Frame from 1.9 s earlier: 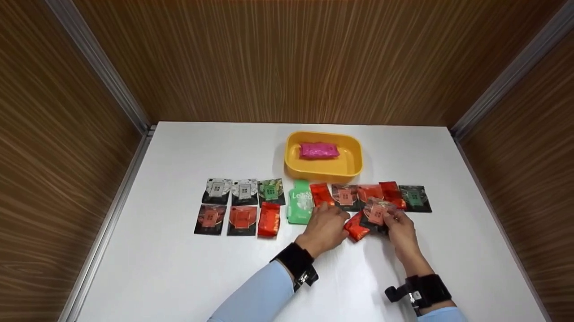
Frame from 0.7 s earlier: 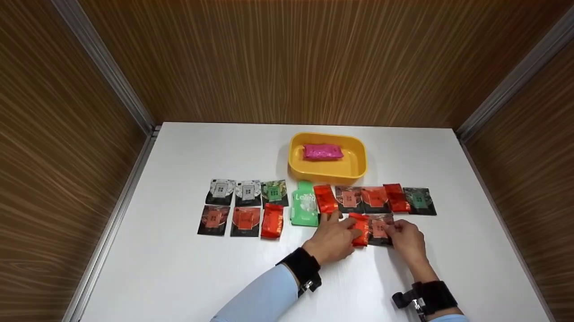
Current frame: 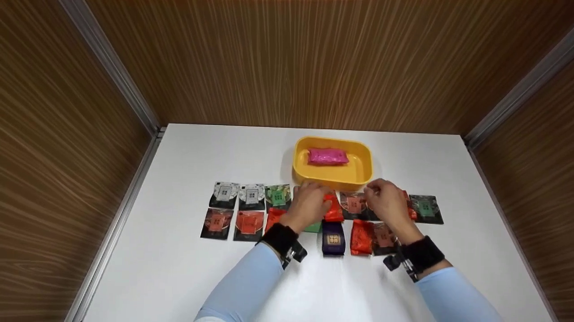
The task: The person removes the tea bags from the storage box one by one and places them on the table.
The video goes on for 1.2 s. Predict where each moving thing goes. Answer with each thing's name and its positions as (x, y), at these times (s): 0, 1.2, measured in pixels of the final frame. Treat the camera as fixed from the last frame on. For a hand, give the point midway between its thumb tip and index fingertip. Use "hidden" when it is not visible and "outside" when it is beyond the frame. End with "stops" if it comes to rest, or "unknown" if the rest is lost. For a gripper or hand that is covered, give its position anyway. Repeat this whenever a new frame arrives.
left hand: (337, 195) (328, 169)
right hand: (372, 186) (349, 154)

